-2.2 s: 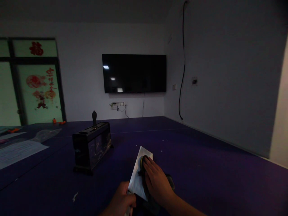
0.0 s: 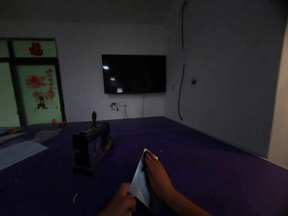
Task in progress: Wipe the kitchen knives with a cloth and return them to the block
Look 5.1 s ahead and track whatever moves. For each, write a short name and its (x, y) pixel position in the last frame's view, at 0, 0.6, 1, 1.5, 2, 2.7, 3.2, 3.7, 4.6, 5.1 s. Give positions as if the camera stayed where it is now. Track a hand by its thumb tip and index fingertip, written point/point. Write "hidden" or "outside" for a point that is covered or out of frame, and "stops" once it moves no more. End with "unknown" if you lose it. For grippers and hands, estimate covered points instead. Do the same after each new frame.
steel cleaver with light handle: (139, 182) (138, 182) (138, 181) (138, 180) (138, 180) (138, 181) (139, 184) (140, 188) (139, 183) (138, 182)
left hand: (135, 208)/(137, 203) (134, 206)/(137, 196) (135, 204)/(137, 196) (134, 204)/(137, 195) (135, 203)/(137, 194) (134, 205)/(137, 196) (134, 210)/(137, 201) (135, 211)/(139, 203) (133, 208)/(137, 200) (132, 204)/(136, 195)
right hand: (150, 169)/(143, 158) (150, 168)/(146, 157) (152, 167)/(149, 157) (151, 167)/(149, 157) (151, 167)/(147, 159) (151, 167)/(149, 157) (146, 168)/(145, 156) (146, 167)/(146, 154) (146, 167)/(146, 156) (146, 168)/(145, 157)

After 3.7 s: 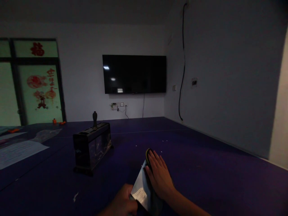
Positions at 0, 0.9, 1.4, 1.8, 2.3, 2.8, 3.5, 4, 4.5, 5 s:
steel cleaver with light handle: (140, 188) (139, 184) (138, 182) (137, 178) (136, 176) (136, 177) (138, 182) (137, 179) (136, 176) (137, 179)
left hand: (136, 211)/(139, 203) (134, 208)/(138, 201) (133, 204)/(137, 196) (133, 198)/(135, 189) (132, 197)/(134, 188) (132, 199)/(135, 190) (134, 204)/(137, 193) (133, 201)/(135, 193) (132, 198)/(135, 189) (134, 202)/(137, 195)
right hand: (147, 168)/(147, 155) (146, 168)/(146, 156) (146, 168)/(145, 157) (146, 169)/(144, 159) (146, 169)/(143, 161) (147, 169)/(144, 161) (147, 167)/(148, 157) (146, 169)/(144, 160) (145, 171)/(143, 163) (146, 169)/(145, 159)

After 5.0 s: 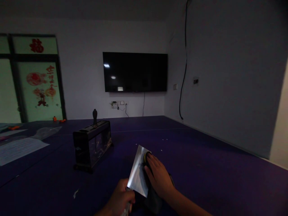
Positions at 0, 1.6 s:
steel cleaver with light handle: (137, 176) (122, 152)
grey and yellow cloth: (153, 185) (154, 191)
left hand: (134, 199)/(137, 193) (121, 168)/(120, 170)
right hand: (146, 167)/(145, 157) (144, 185)/(140, 182)

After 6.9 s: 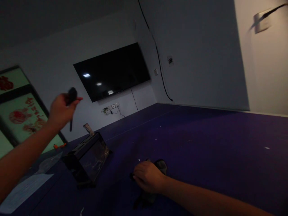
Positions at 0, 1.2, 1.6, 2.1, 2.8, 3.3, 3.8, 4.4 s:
grey and yellow cloth: (151, 182) (138, 182) (139, 186) (139, 186) (137, 188) (139, 188) stops
slim black-handled knife: hidden (128, 164) (130, 169) (132, 165) (132, 165) (133, 166) stops
right hand: (135, 178)/(135, 179) (133, 173)/(134, 172) (135, 166)/(134, 170) (130, 169)/(131, 170) (129, 173)/(128, 172) (129, 174)/(129, 174) (132, 181)/(127, 173) (131, 178)/(129, 174)

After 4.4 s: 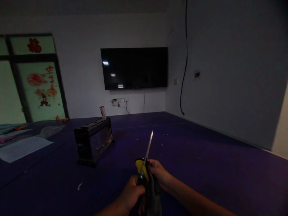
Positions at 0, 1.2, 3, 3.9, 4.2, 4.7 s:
grey and yellow cloth: (151, 185) (151, 185) (150, 181) (151, 175) (153, 174) (153, 173)
slim black-handled knife: (144, 163) (145, 164) (146, 167) (147, 167) (148, 169) (148, 170)
left hand: (149, 189)/(153, 186) (148, 188)/(151, 184) (151, 182)/(153, 190) (150, 185)/(153, 194) (150, 195)/(147, 207) (149, 196)/(145, 208)
right hand: (143, 172)/(141, 168) (144, 171)/(141, 167) (149, 160)/(148, 162) (153, 155)/(152, 157) (154, 153)/(152, 154) (153, 153)/(151, 154)

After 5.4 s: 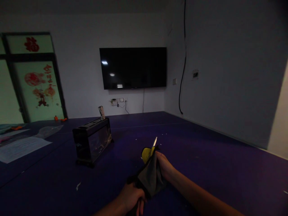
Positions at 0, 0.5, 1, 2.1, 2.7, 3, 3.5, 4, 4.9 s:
grey and yellow cloth: (151, 173) (151, 173) hidden (154, 163) (154, 164) (154, 164) (154, 164) (156, 162) (156, 162)
left hand: (145, 198)/(144, 209) (144, 198)/(144, 207) (145, 199)/(149, 200) (146, 200)/(149, 194) stops

